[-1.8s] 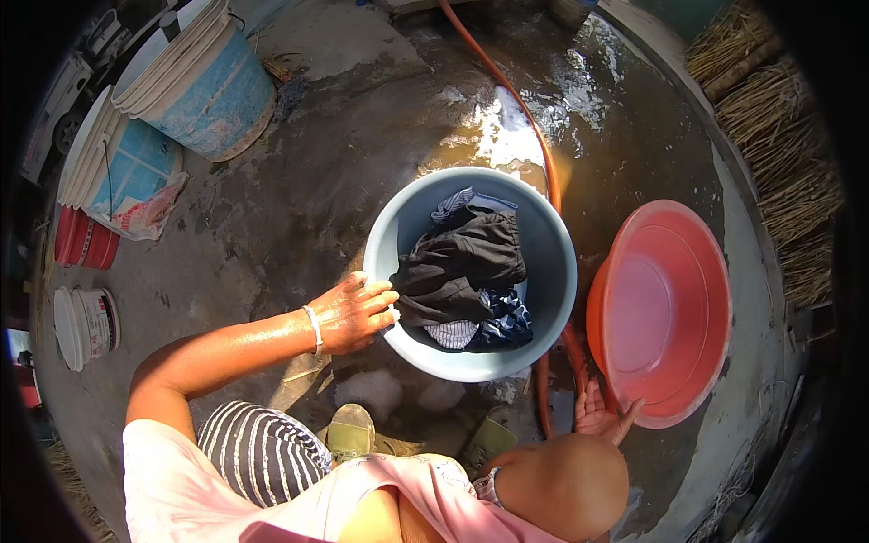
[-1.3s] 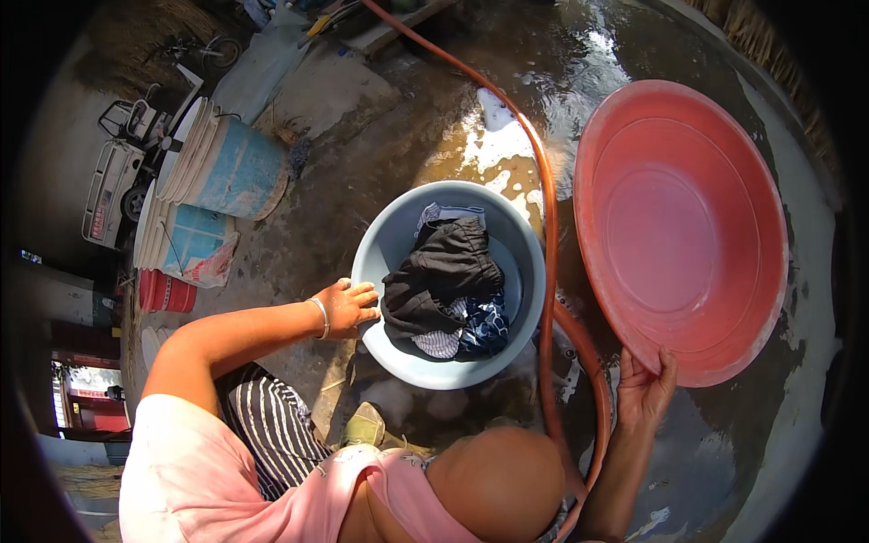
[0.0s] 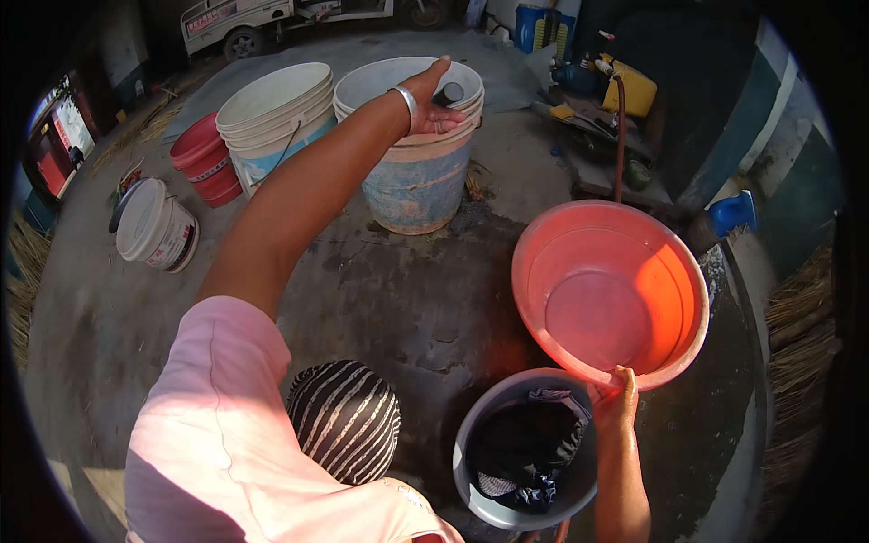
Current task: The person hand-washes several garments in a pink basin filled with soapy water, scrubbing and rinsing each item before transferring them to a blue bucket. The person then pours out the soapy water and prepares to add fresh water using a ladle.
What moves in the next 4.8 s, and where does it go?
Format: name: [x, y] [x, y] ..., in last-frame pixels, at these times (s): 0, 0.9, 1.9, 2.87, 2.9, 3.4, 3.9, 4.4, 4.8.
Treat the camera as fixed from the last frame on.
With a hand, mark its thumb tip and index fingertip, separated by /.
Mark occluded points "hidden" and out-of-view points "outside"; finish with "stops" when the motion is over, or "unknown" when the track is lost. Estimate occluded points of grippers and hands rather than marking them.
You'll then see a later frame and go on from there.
pink plastic basin: [610, 295] [612, 294] [610, 296] [611, 300] [612, 301] [617, 313] [628, 314] [656, 348] [710, 432]
metal ladle: [449, 94] [409, 100] [391, 102] [398, 93] [402, 92] [470, 72] [605, 268] [647, 270] [631, 347]
left hand: [455, 61]/[451, 98] [392, 101]/[381, 106] [344, 85]/[341, 98] [343, 101]/[345, 106] [343, 98]/[348, 101] [377, 72]/[401, 59] [559, 242]/[570, 242] [581, 281]/[593, 275] [573, 354]/[581, 351]
right hand: [624, 366]/[619, 366] [624, 370]/[620, 370] [624, 361]/[620, 365] [618, 358]/[612, 359] [619, 359]/[612, 360] [619, 364]/[611, 365] [614, 362]/[605, 359] [644, 388]/[637, 386] [678, 477]/[676, 473]

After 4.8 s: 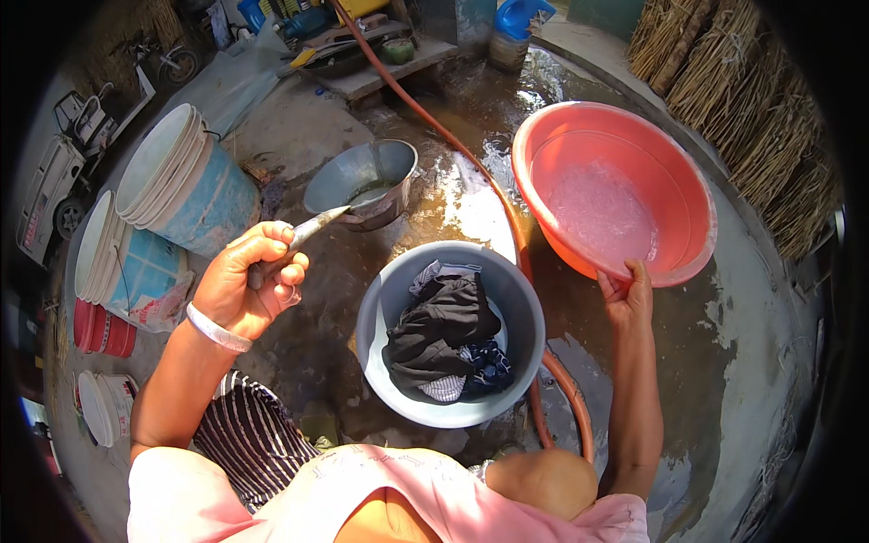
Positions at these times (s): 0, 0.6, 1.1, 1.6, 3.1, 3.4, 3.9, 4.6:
pink plastic basin: [612, 194] [687, 311] [754, 269] [685, 165] [684, 234] [627, 199] [653, 207] [648, 276]
metal ladle: [354, 193] [390, 199] [401, 207] [394, 209] [431, 229] [429, 226] [408, 230] [406, 230]
left hand: [279, 245]/[287, 237] [332, 246]/[337, 238] [315, 277]/[318, 272] [312, 303]/[313, 300] [312, 300]/[323, 294] [313, 297]/[326, 293] [302, 304]/[317, 301] [345, 306]/[354, 299]
right hand: [625, 258]/[622, 257] [693, 376]/[688, 373] [754, 284]/[753, 290] [702, 210]/[724, 200] [709, 283]/[721, 286] [671, 253]/[692, 223] [692, 278]/[708, 265] [652, 343]/[628, 348]

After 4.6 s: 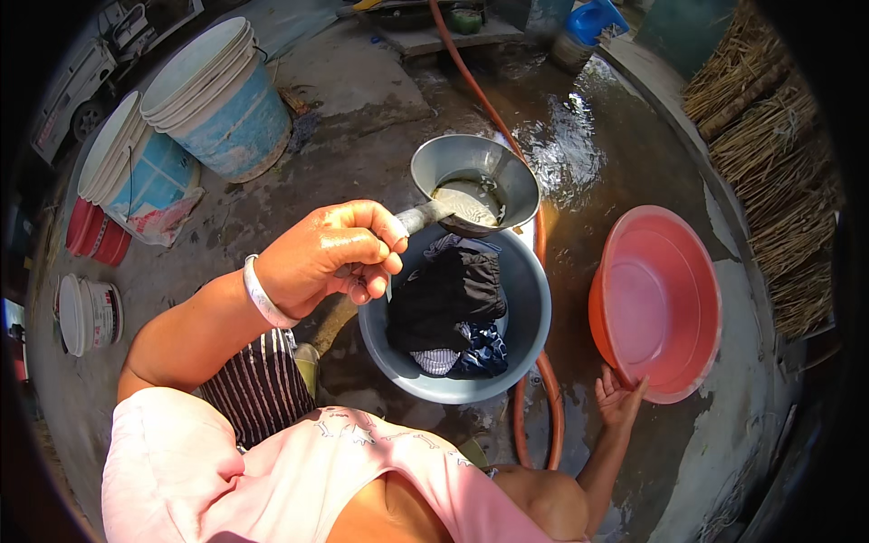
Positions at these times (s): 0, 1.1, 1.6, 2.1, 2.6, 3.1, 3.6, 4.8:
pink plastic basin: [656, 304] [624, 300] stops
metal ladle: [468, 189] [642, 220] [671, 295] [638, 180] [346, 10] [193, 101] [214, 137] [515, 151]
stack of white and faded blue buckets: [217, 100] [217, 100] [229, 106] [231, 104] [223, 95] [222, 102] [229, 112] [231, 130]
left hand: [383, 250]/[393, 246] [357, 149]/[377, 140] [172, 93]/[171, 113] [184, 111]/[182, 123] [194, 142]/[179, 142] [205, 169]/[176, 163] [214, 185]/[177, 181] [202, 169]/[189, 160]
right hand: [644, 368]/[619, 367] [677, 271]/[660, 265] [665, 315]/[667, 313] [645, 245]/[640, 243] [408, 96]/[406, 72] [227, 113]/[238, 104] [240, 131]/[250, 137] [613, 243]/[569, 233]

